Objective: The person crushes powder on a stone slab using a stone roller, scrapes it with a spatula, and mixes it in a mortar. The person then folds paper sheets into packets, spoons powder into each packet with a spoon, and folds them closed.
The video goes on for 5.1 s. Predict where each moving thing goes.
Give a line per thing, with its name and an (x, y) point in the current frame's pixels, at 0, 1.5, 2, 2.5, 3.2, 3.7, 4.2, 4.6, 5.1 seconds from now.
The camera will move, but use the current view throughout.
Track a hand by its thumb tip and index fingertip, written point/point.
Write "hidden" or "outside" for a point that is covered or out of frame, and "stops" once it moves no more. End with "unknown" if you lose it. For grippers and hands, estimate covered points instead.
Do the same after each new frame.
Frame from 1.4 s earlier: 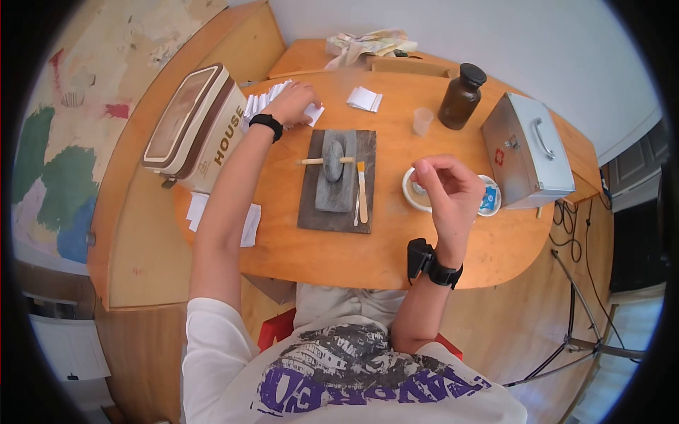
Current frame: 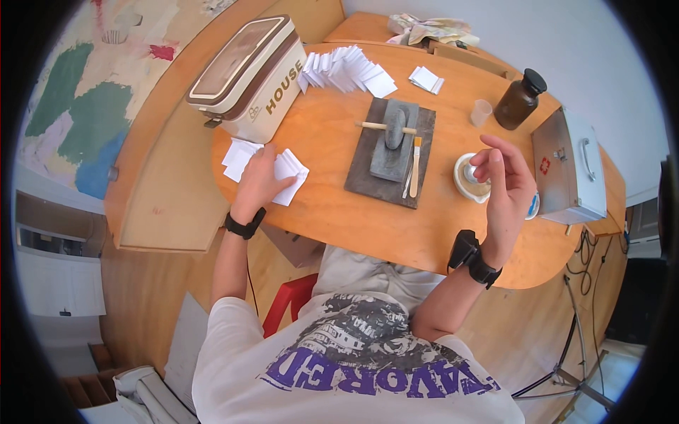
white paper packet: (284, 174) (451, 136) (425, 179) (438, 189) (445, 161) (452, 174) (455, 157) (457, 157) (460, 154)
metal spoon: hidden (519, 181) (519, 181) (519, 181) (519, 181) (507, 183) (505, 170) (505, 175) (529, 162)
left hand: (291, 180)/(276, 149) (445, 160)/(434, 105) (420, 218)/(437, 155) (416, 232)/(441, 165) (431, 187)/(439, 142) (432, 194)/(450, 142) (439, 185)/(441, 131) (443, 180)/(446, 138) (448, 176)/(450, 138)
right hand: (493, 150)/(483, 137) (448, 153)/(457, 138) (433, 185)/(434, 174) (440, 204)/(441, 194) (530, 175)/(536, 175) (530, 189)/(533, 196) (506, 168)/(503, 169) (513, 173)/(505, 176) (545, 174)/(533, 172)

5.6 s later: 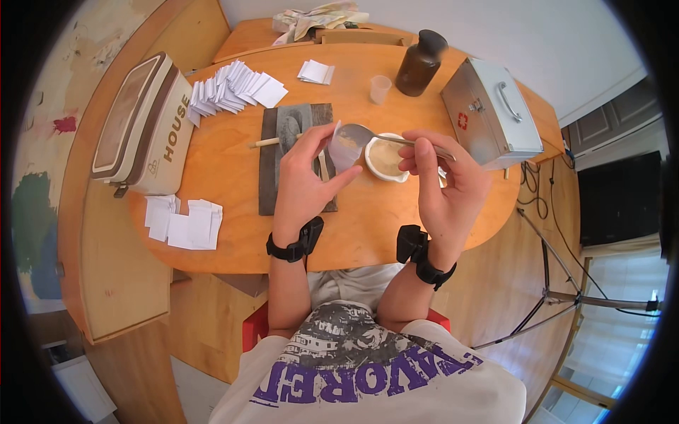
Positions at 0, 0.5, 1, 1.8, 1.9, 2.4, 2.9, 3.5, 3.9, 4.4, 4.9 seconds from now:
metal spoon: (390, 140) (417, 136) (404, 147) (420, 143) (424, 139) (387, 136) (418, 148) (419, 146) (403, 131) (415, 131) (402, 151)
right hand: (418, 140)/(414, 134) (449, 132)/(439, 132) (424, 136)/(418, 140) (447, 135)/(437, 140) (456, 134)/(443, 137) (420, 138)/(412, 135) (439, 139)/(434, 142) (446, 136)/(436, 140) (442, 128)/(430, 127) (449, 131)/(436, 130) (424, 139)/(417, 145)

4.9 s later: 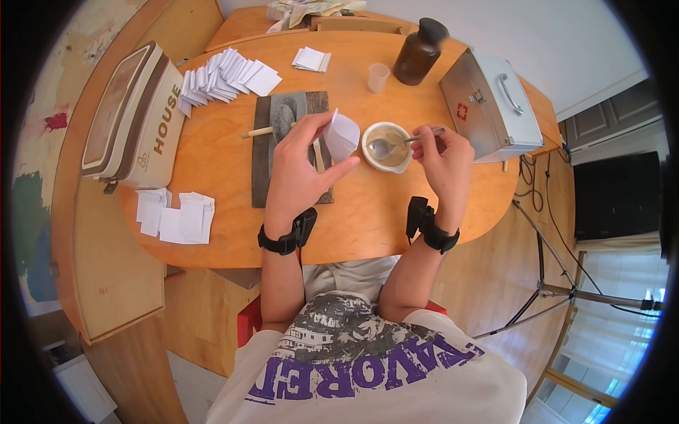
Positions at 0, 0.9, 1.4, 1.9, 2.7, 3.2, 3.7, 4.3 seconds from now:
metal spoon: (403, 141) (396, 129) (422, 134) (407, 140) (398, 128) (419, 132) (406, 138) (417, 123)
right hand: (425, 129)/(417, 135) (427, 131)/(419, 126) (442, 124)/(435, 127) (429, 128)/(421, 133) (436, 123)/(424, 122) (440, 124)/(433, 127) (427, 126)/(420, 132) (450, 121)/(436, 120)

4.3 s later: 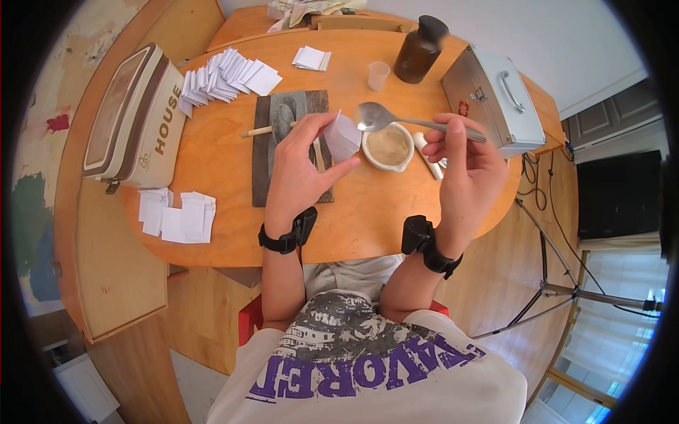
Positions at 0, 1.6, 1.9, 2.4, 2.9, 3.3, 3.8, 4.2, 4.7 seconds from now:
metal spoon: (415, 122) (409, 137) (404, 140) (422, 123) (390, 129) (427, 129) (408, 154) (424, 140) (382, 136)
right hand: (448, 119)/(434, 118) (427, 128)/(420, 133) (423, 128)/(415, 134) (454, 118)/(441, 121) (421, 131)/(414, 124) (461, 130)/(448, 125) (431, 147)/(422, 148) (456, 136)/(441, 137) (411, 140)/(404, 134)

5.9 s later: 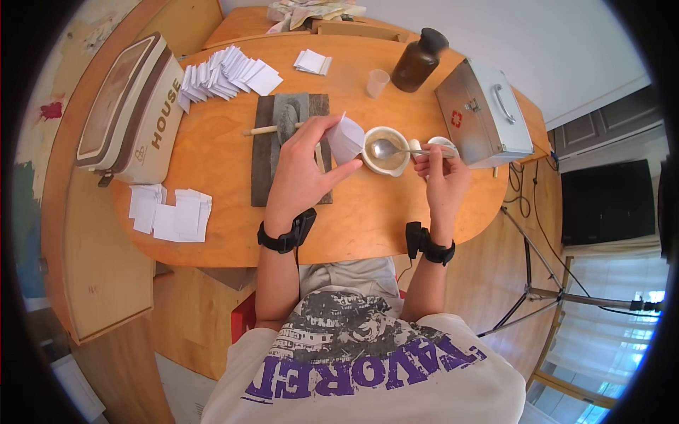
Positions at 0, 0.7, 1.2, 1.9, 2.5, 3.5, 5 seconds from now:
metal spoon: (410, 152) (397, 139) (414, 143) (419, 143) (400, 136) (408, 151) (421, 133)
right hand: (434, 145)/(423, 147) (428, 146)/(417, 141) (436, 141)/(428, 140) (445, 140)/(433, 142) (431, 144)/(422, 138) (432, 141)/(422, 146) (447, 136)/(437, 133)

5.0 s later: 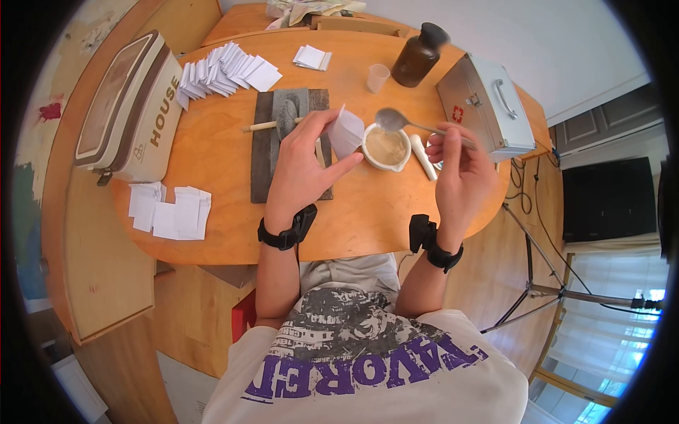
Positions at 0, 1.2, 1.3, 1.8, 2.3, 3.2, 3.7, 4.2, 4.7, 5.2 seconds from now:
white paper packet: (345, 132) (347, 133) (346, 134) (346, 133) (346, 133) (348, 135) (345, 133) (351, 134) (343, 155) (338, 164)
metal spoon: (422, 127) (411, 125) (405, 127) (422, 127) (406, 144) (406, 127) (411, 147) (446, 167) stops
right hand: (449, 131)/(439, 128) (439, 134)/(427, 128) (431, 138)/(423, 131) (454, 132)/(443, 129) (426, 136)/(418, 140) (438, 137)/(427, 131) (434, 139)/(424, 142) (441, 146)/(447, 136) (360, 141)/(357, 136) (351, 144)/(342, 131)

